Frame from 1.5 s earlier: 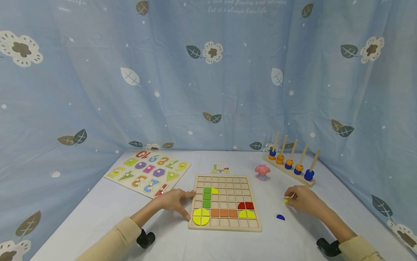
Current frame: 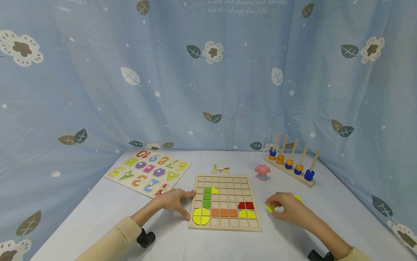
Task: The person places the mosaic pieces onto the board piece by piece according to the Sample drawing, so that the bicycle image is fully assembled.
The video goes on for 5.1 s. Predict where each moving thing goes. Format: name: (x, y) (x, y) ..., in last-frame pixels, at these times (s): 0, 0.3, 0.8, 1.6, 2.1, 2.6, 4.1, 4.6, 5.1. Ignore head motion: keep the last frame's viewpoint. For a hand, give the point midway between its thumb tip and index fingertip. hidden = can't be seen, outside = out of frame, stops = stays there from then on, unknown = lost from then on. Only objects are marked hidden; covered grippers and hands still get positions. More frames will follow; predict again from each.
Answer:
yellow quarter-circle mosaic piece: (270, 208) (263, 212) (250, 218) (244, 221) stops
right hand: (269, 213) (261, 217) (248, 223) (242, 226) (243, 225) (253, 221) (294, 202) (296, 202) (296, 206)

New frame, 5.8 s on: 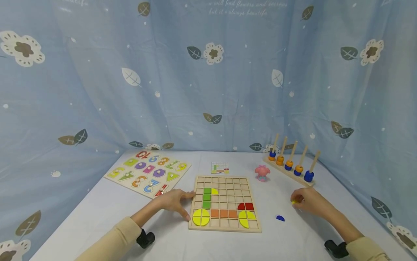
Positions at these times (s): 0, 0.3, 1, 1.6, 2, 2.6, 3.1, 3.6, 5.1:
yellow quarter-circle mosaic piece: (295, 203) (286, 202) (265, 214) (253, 221) stops
blue semicircle mosaic piece: (280, 217) (280, 217) (280, 217) (280, 217) (280, 217) (280, 217) (280, 217) (281, 217) (261, 216)
right hand: (293, 207) (284, 208) (263, 220) (250, 227) (250, 228) (258, 222) (276, 224) (281, 223) (260, 221)

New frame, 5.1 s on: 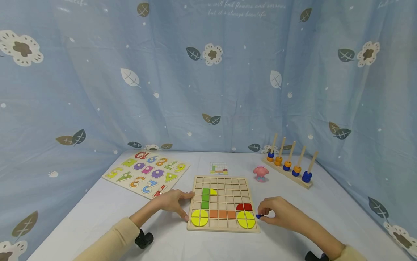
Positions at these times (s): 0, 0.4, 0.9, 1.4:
blue semicircle mosaic piece: (259, 216) (243, 215) (228, 218) hidden
right hand: (259, 221) (243, 220) (227, 223) unknown

